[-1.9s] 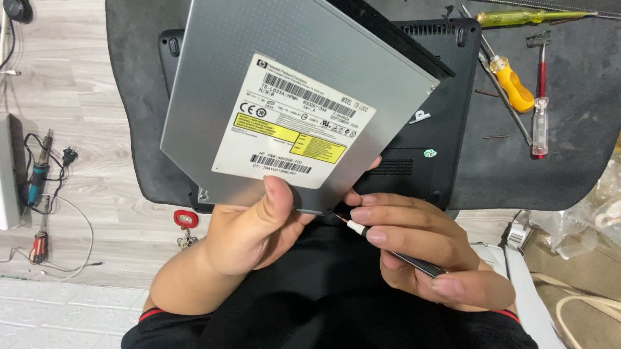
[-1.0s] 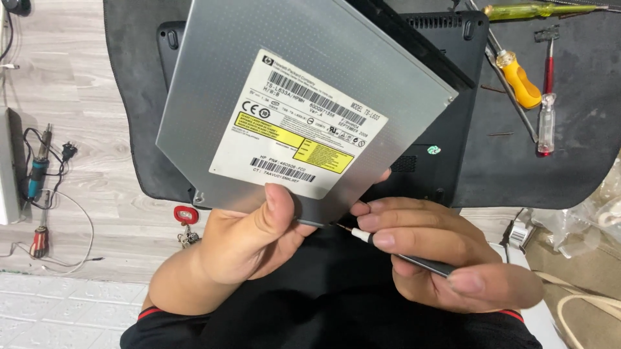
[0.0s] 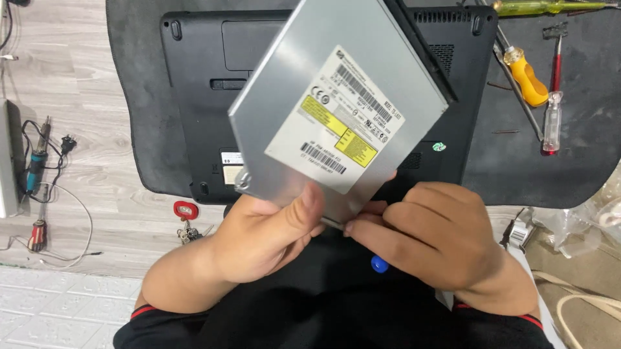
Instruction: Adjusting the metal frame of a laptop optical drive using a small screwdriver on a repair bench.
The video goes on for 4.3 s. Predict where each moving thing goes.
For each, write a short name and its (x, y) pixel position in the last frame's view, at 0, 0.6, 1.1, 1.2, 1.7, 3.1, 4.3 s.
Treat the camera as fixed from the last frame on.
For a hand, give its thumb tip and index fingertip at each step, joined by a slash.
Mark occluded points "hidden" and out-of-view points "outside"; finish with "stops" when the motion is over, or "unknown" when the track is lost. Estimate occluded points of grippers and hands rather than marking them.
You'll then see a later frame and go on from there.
silver laptop optical drive: (340, 109) (359, 118) (381, 155) (391, 191) (349, 267) (299, 194) (326, 196)
black precision screwdriver with blue cap: (386, 258) (351, 238) (369, 277) (373, 287) outside (500, 117) (502, 124)
left hand: (314, 188)/(357, 166) (344, 178)/(382, 146) (367, 191)/(386, 211) (381, 204)/(380, 242) (372, 238)/(364, 277) (283, 188)/(293, 137) (310, 193)/(324, 125)
right hand: (363, 215)/(351, 224) (351, 205)/(361, 213) (350, 266)/(351, 250) (372, 273)/(353, 266) (351, 288)/(326, 285) (488, 111)/(501, 93) (501, 114)/(502, 111)

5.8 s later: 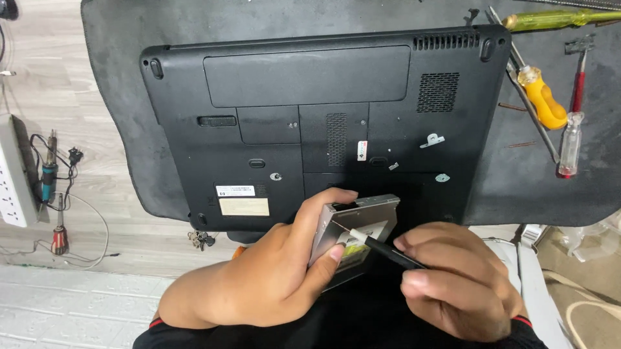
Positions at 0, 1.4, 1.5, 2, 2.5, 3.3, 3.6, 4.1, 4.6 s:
silver laptop optical drive: (351, 238) (307, 219) (307, 219) (310, 219) (315, 219) (320, 221) (323, 222) (340, 241) (348, 279)
black precision screwdriver with blue cap: (400, 258) (377, 254) (379, 257) (387, 257) (394, 262) (399, 261) (404, 268) (443, 267) (500, 263)
left hand: (340, 250)/(352, 196) (296, 249)/(294, 171) (297, 248)/(295, 171) (299, 248)/(299, 171) (306, 253)/(306, 177) (309, 253)/(312, 181) (305, 258)/(320, 185) (315, 269)/(339, 195) (331, 274)/(365, 211)
right hand: (410, 277)/(424, 276) (379, 299)/(371, 251) (392, 277)/(371, 259) (391, 269)/(394, 266) (373, 267)/(418, 288) (373, 263)/(410, 281) (377, 269)/(417, 290) (425, 286)/(451, 274) (572, 310)/(511, 265)

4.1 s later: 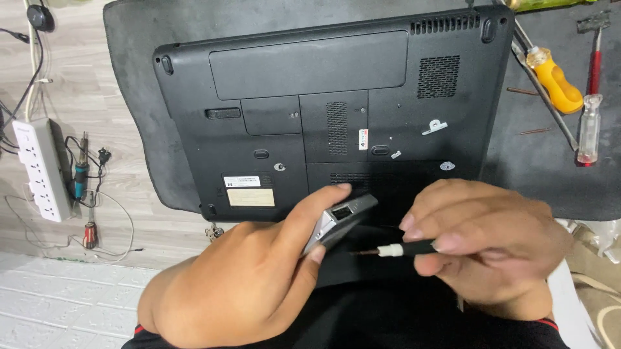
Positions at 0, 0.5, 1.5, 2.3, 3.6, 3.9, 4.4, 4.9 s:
silver laptop optical drive: (338, 225) (342, 260) (343, 263) (338, 244) (325, 225) (321, 217) (319, 214) (317, 197)
black precision screwdriver with blue cap: (437, 247) (494, 241) (422, 272) (420, 277) (391, 239) (375, 262) (378, 263) (375, 243)
left hand: (312, 252)/(337, 181) (325, 255)/(360, 195) (327, 260)/(362, 198) (321, 256)/(348, 185) (305, 251)/(327, 172) (304, 254)/(315, 170) (300, 255)/(304, 176) (302, 241)/(304, 159)
right hand: (418, 266)/(444, 254) (566, 286)/(507, 244) (426, 301)/(396, 264) (416, 304)/(391, 270) (388, 250)/(385, 202) (379, 255)/(373, 254) (385, 252)/(358, 238) (361, 243)/(361, 233)

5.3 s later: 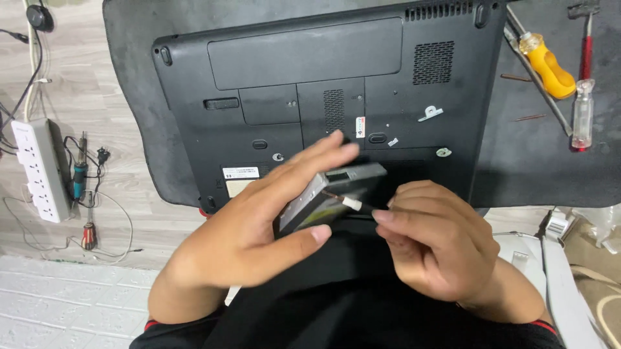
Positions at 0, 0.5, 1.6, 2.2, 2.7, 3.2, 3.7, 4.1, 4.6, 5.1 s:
silver laptop optical drive: (325, 204) (352, 202) (450, 49) (452, 50) (458, 187) (423, 229) (368, 258) (355, 257) (288, 209) (277, 178)
black precision screwdriver with blue cap: (383, 215) (469, 209) (468, 162) (509, 147) outside (523, 203) (438, 207) (433, 216) (434, 228) (508, 178)
left hand: (323, 223)/(345, 149) (317, 179)/(334, 147) (273, 125)/(282, 78) (288, 131)/(287, 87) (312, 166)/(321, 147) (334, 214)/(326, 182) (309, 250)/(323, 195) (289, 255)/(310, 198) (257, 199)/(291, 160) (247, 160)/(285, 137)
right hand: (377, 221)/(385, 214) (463, 213)/(453, 201) (455, 106)/(462, 101) (476, 68)/(497, 98) (491, 210)/(568, 197) (457, 243)/(481, 187) (405, 249)/(395, 222) (389, 248)/(420, 226) (424, 233)/(412, 237) (527, 190)/(532, 181)

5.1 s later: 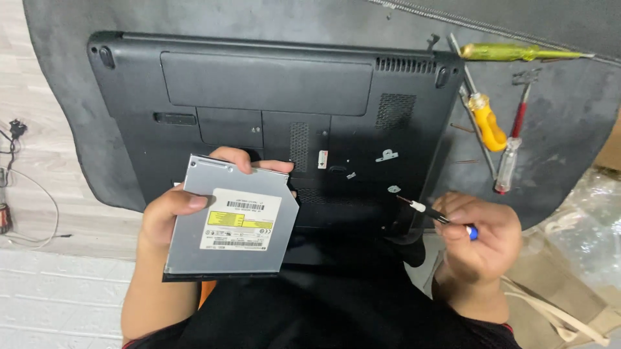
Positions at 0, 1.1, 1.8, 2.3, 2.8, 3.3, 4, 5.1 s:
silver laptop optical drive: (233, 219) (280, 248) (282, 254) stops
black precision screwdriver with blue cap: (439, 216) (396, 250) (345, 231) (341, 237) (347, 234) (357, 229) (363, 261) (340, 244)
left hand: (202, 202)/(244, 174) (272, 237)/(304, 207) (284, 243)/(319, 223) (285, 243)/(322, 223) (286, 243)/(325, 222) (287, 243)/(329, 221) (287, 243)/(327, 225) (285, 241)/(325, 225)
right hand: (451, 230)/(456, 221) (403, 265)/(445, 250) (352, 234)/(377, 249) (348, 247)/(368, 261) (362, 256)/(366, 246) (375, 241)/(388, 234) (366, 267)/(384, 289) (352, 272)/(362, 267)

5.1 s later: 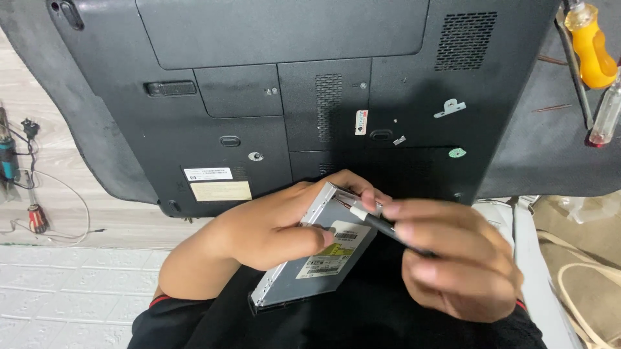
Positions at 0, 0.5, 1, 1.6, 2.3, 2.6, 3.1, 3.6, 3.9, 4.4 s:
silver laptop optical drive: (317, 249) (321, 260) (326, 286) (327, 304) (324, 304) (320, 309) (315, 304) (313, 333) (314, 334) (311, 329)
black precision screwdriver with blue cap: (396, 233) (402, 228) (431, 279) (418, 288) (413, 289) (408, 290) (400, 288) (391, 297) (406, 314) (400, 317)
left hand: (324, 232)/(373, 209) (331, 246)/(377, 213) (345, 282)/(378, 229) (344, 296)/(377, 246) (336, 294)/(376, 249) (332, 299)/(374, 256) (329, 294)/(358, 244) (332, 327)/(375, 282) (337, 330)/(374, 294) (332, 314)/(374, 282)
right hand: (415, 266)/(430, 261) (404, 241)/(385, 213) (390, 272)/(404, 260) (396, 283)/(386, 273) (391, 291)/(380, 272) (393, 299)/(372, 276) (365, 285)/(368, 261) (361, 291)/(366, 284) (358, 305)/(357, 295) (392, 329)/(348, 281)

